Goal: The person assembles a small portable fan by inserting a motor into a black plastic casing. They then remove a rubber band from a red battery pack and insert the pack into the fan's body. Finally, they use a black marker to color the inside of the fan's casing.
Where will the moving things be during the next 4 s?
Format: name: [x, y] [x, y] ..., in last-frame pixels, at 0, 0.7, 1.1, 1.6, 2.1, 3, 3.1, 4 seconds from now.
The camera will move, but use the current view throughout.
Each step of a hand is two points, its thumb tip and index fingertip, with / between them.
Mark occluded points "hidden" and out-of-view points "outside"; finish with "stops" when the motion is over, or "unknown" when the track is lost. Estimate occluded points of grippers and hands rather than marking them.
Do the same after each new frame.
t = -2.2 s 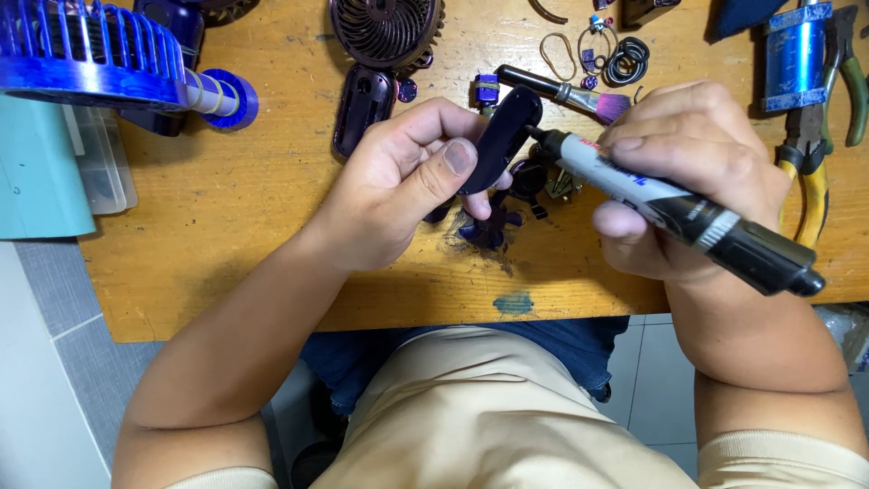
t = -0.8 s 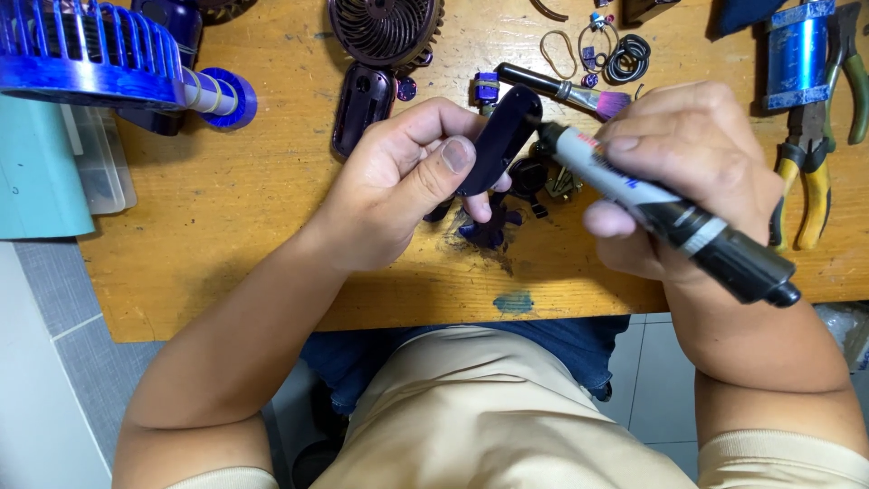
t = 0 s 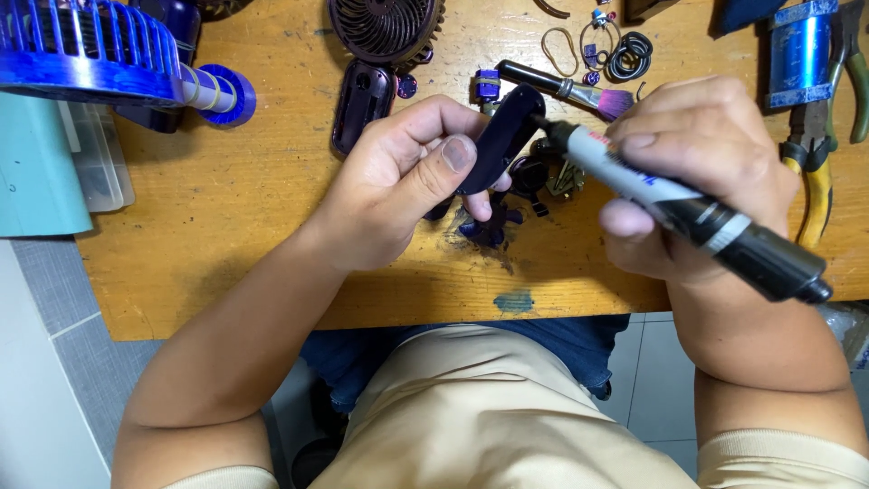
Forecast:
black marker with grey barrel: [679, 206] [667, 209] [646, 225] [672, 205] [668, 206] [686, 198] [669, 202] [624, 220]
left hand: [471, 149]/[497, 149] [470, 148]/[496, 147] [472, 149]/[497, 148] [472, 153]/[498, 148] [476, 159]/[497, 146] [482, 166]/[497, 148] [483, 162]/[498, 148] [493, 180]/[489, 150]
right hand: [604, 222]/[633, 154] [593, 220]/[614, 162] [574, 237]/[596, 176] [600, 214]/[630, 149] [593, 217]/[627, 149] [611, 203]/[636, 135] [593, 211]/[621, 142] [557, 221]/[594, 158]

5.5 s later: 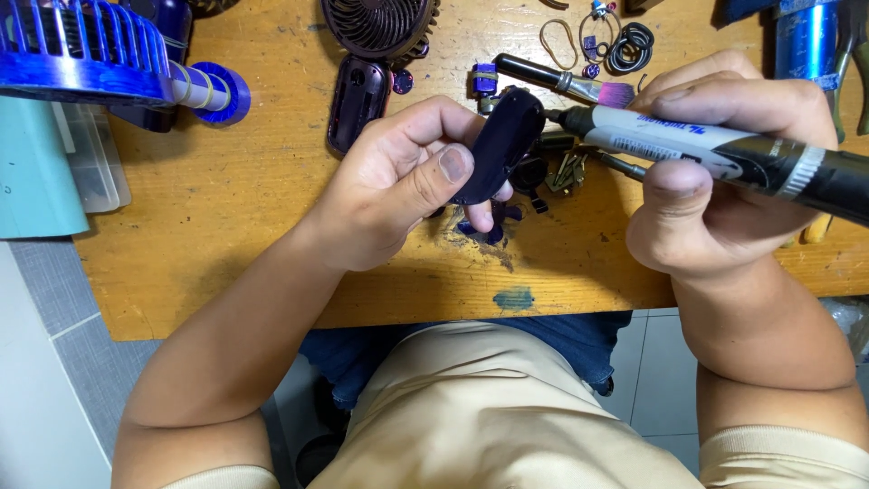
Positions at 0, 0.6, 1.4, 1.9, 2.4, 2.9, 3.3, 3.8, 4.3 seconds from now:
black marker with grey barrel: [726, 155] [727, 155] [715, 181] [681, 191] [681, 192] [669, 211] [677, 197] [684, 191] [682, 197]
right hand: [667, 170]/[680, 104] [672, 170]/[687, 101] [635, 188]/[642, 120] [604, 199]/[626, 134] [605, 202]/[632, 134] [593, 222]/[615, 162] [604, 203]/[621, 143] [606, 206]/[636, 131] [603, 212]/[633, 144]

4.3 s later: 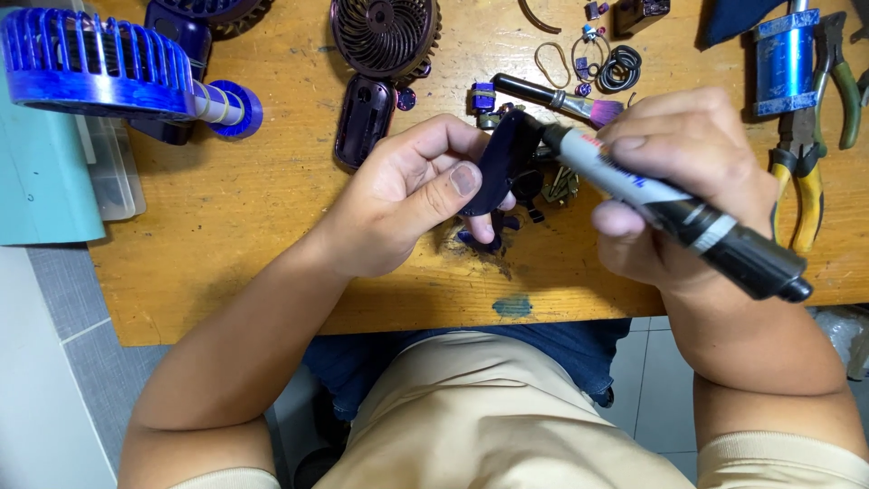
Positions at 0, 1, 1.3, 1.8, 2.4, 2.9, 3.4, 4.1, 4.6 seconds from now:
black marker with grey barrel: [667, 205] [651, 197] [629, 201] [647, 203] [637, 215] [647, 209] [635, 210] [623, 218] [617, 221]
left hand: [473, 177]/[495, 169] [469, 168]/[494, 166] [467, 160]/[489, 161] [454, 154]/[495, 160] [457, 161]/[497, 164] stops
right hand: [594, 219]/[621, 157] [593, 212]/[611, 137] [569, 218]/[578, 161] [579, 213]/[589, 145] [577, 231]/[586, 160] [577, 231]/[597, 151] [572, 226]/[591, 152] [562, 236]/[578, 166] [561, 234]/[577, 169]

